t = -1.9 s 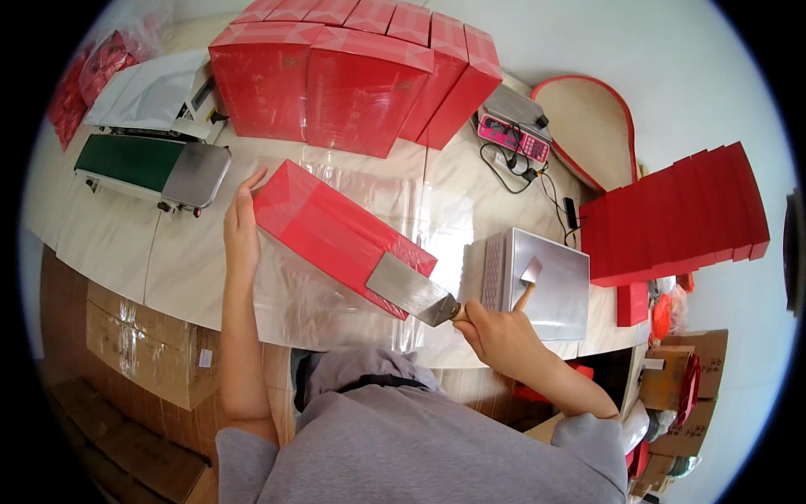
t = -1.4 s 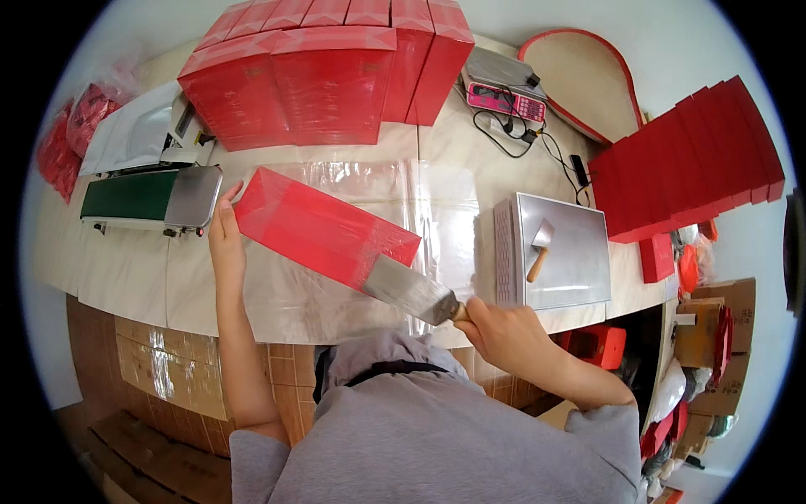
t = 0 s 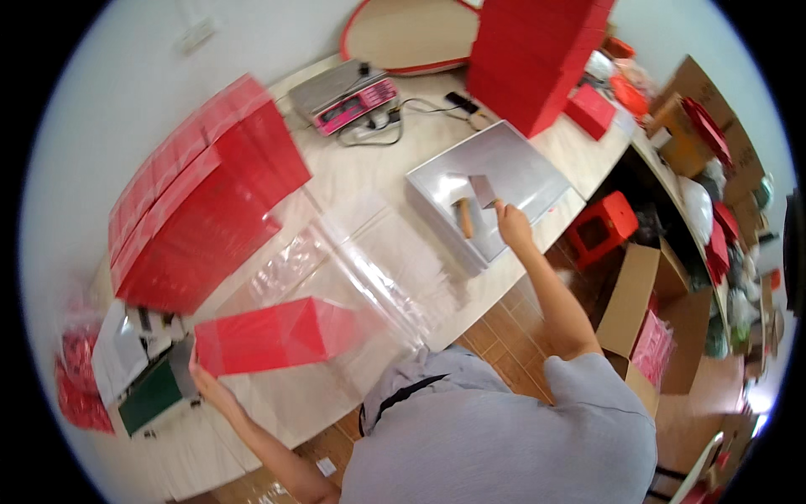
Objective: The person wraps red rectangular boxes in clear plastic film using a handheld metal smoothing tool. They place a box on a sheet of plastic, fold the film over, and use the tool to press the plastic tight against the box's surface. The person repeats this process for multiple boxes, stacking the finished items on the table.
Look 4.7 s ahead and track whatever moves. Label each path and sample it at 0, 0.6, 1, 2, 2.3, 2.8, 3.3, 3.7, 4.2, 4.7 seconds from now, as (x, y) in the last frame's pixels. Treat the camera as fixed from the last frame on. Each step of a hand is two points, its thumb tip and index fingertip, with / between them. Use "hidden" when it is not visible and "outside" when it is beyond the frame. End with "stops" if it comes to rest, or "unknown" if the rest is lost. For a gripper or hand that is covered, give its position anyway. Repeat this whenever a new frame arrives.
red box wrapped in clear film: (271, 338) (286, 327) (288, 341) (272, 343) (274, 350) (274, 341) (322, 316) (314, 315) (308, 312) (291, 337)
metal spatula with wooden handle: (486, 197) (492, 208) stops
metal spatula with wooden handle: (462, 208) (462, 208) (462, 208) (462, 208) (462, 208) (462, 208) (458, 194) (457, 197) (455, 194) (370, 303)
left hand: (190, 363)/(196, 343) (233, 388)/(233, 371) (343, 363)/(362, 351) (227, 390)/(229, 364) (212, 400)/(200, 369) (332, 367)/(320, 354) (294, 310)/(304, 295) (265, 304)/(261, 309) (305, 314)/(294, 336) (291, 334)/(283, 353)
right hand: (494, 202)/(502, 217) (472, 218)/(483, 205) (238, 359)/(200, 315) (348, 360)/(319, 283) (338, 359)/(311, 284) (379, 280)/(374, 238) (458, 221)/(461, 215) (459, 216)/(472, 217) (455, 211)/(463, 216) (417, 290)/(411, 276)

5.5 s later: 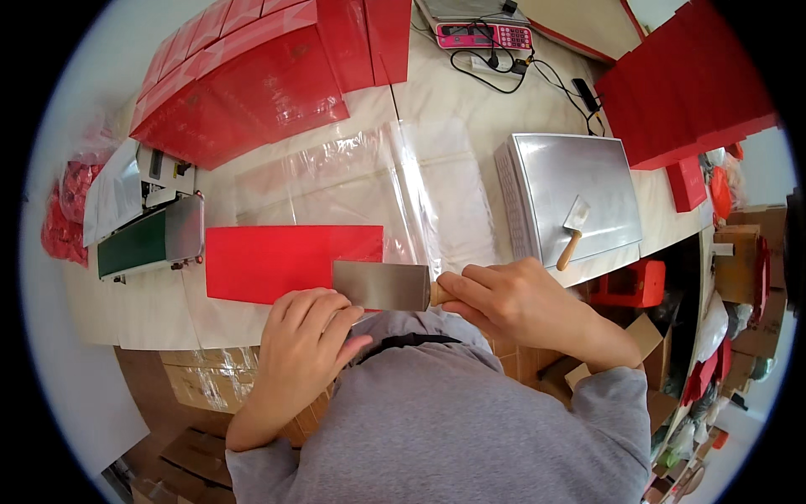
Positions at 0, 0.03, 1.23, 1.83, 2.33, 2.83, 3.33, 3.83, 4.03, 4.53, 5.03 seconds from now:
metal spatula with wooden handle: (390, 286) (390, 287) (405, 298) (383, 280) (396, 275) (375, 249) (379, 247) (530, 177) (556, 183) (548, 199) (548, 199)
left hand: (363, 340)/(355, 316) (360, 337)/(354, 316) (342, 258)/(330, 252) (320, 246)/(317, 240) (314, 241)/(312, 236) (338, 223)/(323, 197) (335, 250)/(324, 249) (167, 279)/(168, 270) (161, 283)/(167, 264) (200, 256)/(223, 234) (223, 250)/(234, 235)
right hand: (453, 308)/(453, 288) (450, 309)/(451, 289) (470, 311)/(463, 288) (448, 299)/(453, 284) (461, 289)/(461, 269) (437, 257)/(438, 243) (431, 261)/(436, 244) (553, 194)/(552, 202) (559, 197)/(560, 204) (388, 297)/(402, 229) (366, 321)/(381, 256)

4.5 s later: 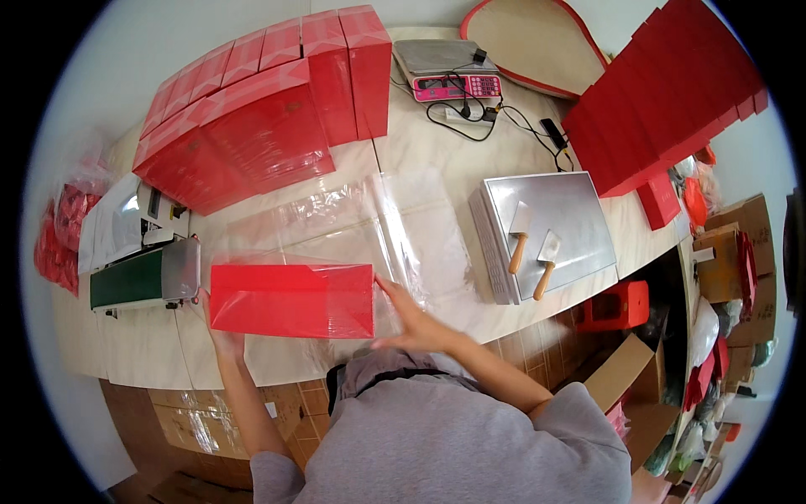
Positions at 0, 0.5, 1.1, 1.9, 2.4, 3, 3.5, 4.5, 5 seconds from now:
red box wrapped in clear film: (292, 300) (299, 301) (310, 289) (408, 292) (325, 309) (273, 298) (300, 297) (283, 299) (282, 297)
metal spatula with wooden handle: (547, 262) (547, 262) (547, 262) (547, 262) hidden hidden (546, 261) (420, 305) (391, 300)
left hand: (198, 296)/(219, 276) (218, 293)/(228, 279) (235, 276)/(245, 264) (379, 292)/(381, 251) (439, 351)/(402, 337) (388, 335)/(348, 317) (331, 331)/(324, 317) (328, 299)/(316, 308) (307, 293)/(289, 280)
right hand: (377, 335)/(387, 273) (357, 359)/(369, 298) (357, 352)/(361, 309) (472, 255)/(457, 238) unknown

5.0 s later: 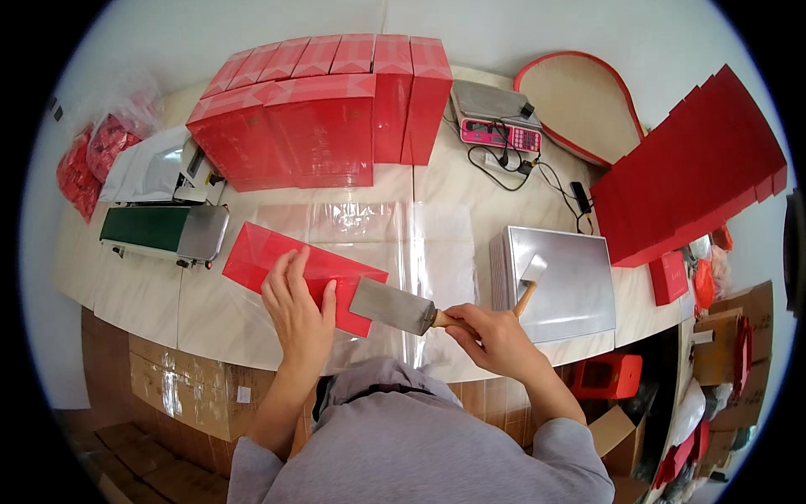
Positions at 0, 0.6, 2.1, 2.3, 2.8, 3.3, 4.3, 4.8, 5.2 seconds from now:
red box wrapped in clear film: (306, 277) (302, 275) (298, 280) (298, 280) (297, 271) (304, 279) (290, 286) stops
metal spatula with wooden handle: (403, 309) (384, 289) (378, 304) (373, 310) (364, 317) (438, 327) (267, 259) (268, 271) (267, 273)
left hand: (328, 281)/(315, 264) (327, 290)/(326, 288) (336, 349)/(313, 315) (340, 362)/(316, 319) (323, 329)/(316, 325) (346, 299)/(336, 292) (249, 301)/(240, 265) (253, 289)/(245, 280) (257, 278)/(251, 271)
right hand: (448, 330)/(450, 318) (431, 308)/(436, 298) (429, 330)/(428, 312) (425, 336)/(424, 317) (413, 339)/(409, 319) (485, 342)/(488, 330) (313, 276)/(312, 259) (314, 283)/(313, 267) (309, 287)/(307, 269)

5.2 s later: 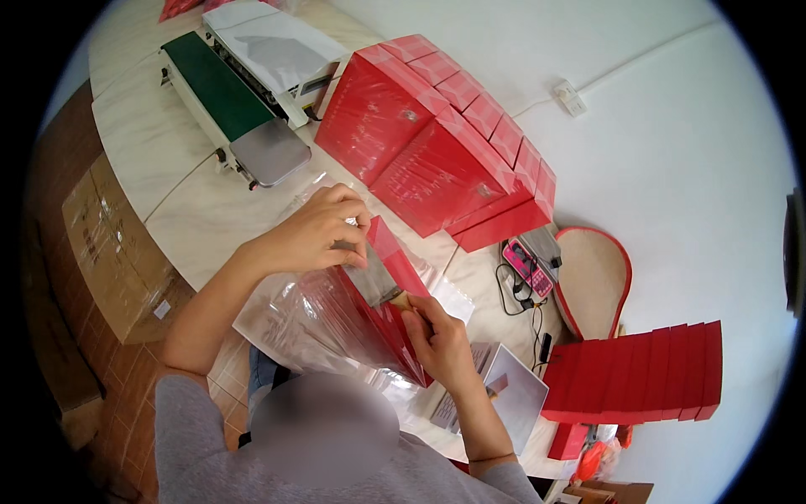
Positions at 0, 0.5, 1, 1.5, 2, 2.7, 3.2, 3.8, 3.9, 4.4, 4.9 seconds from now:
red box wrapped in clear film: (377, 300) (393, 296) (393, 290) (374, 297) (381, 296) (380, 295) stops
metal spatula with wooden handle: (375, 277) (444, 308) (385, 320) (359, 260) (379, 275) (389, 289) (435, 372) (418, 370) (411, 353) (384, 274) (434, 381)
left hand: (356, 270)/(355, 260) (358, 261)/(352, 252) (362, 246)/(362, 232) (317, 238)/(338, 234) (320, 231)/(344, 229) (328, 228)/(343, 213) (321, 224)/(337, 210) (321, 224)/(342, 214) (320, 223)/(343, 214) (325, 224)/(342, 207) (321, 223)/(336, 206)
right hand: (404, 316)/(409, 299) (471, 358)/(474, 344) (419, 360)/(426, 341) (392, 300)/(400, 280) (416, 316)/(419, 301) (422, 331)/(426, 313) (461, 408)/(465, 390) (448, 403)/(453, 391) (441, 390)/(447, 379) (411, 314)/(420, 308) (456, 414)/(462, 404)

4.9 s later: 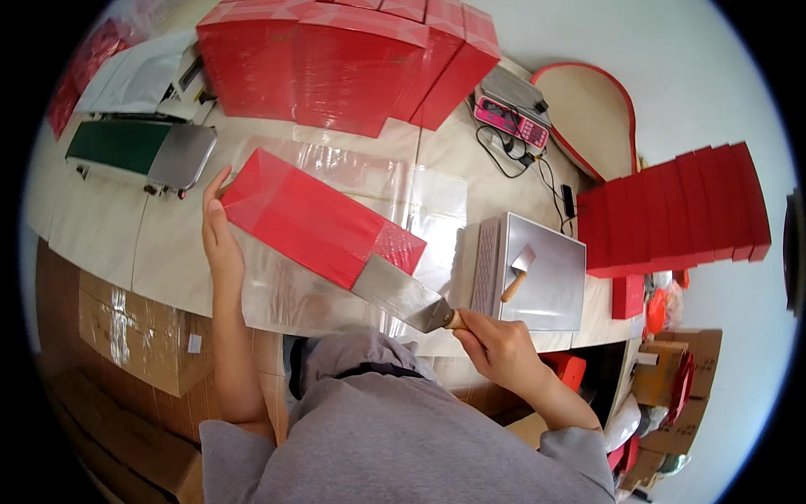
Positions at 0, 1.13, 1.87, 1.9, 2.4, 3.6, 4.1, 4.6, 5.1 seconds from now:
red box wrapped in clear film: (321, 223) (288, 225) (280, 240) (301, 240) (465, 136) (440, 101) stops
metal spatula with wooden handle: (409, 299) (541, 287) (528, 303) stops
left hand: (210, 197)/(226, 169) (191, 192)/(208, 172) (186, 208)/(207, 185) (190, 204)/(212, 183) (400, 110)/(389, 85) (345, 98)/(349, 59) (334, 340)/(342, 324) (381, 374)/(393, 362) (483, 435)/(490, 426)
right hand: (451, 330)/(456, 314) (543, 301)/(535, 307) (383, 307)/(418, 261) (366, 305)/(405, 254) (497, 207)/(517, 164) (447, 157)/(468, 148) (370, 334)/(371, 329) (368, 394)/(373, 393) (471, 432)/(475, 430)

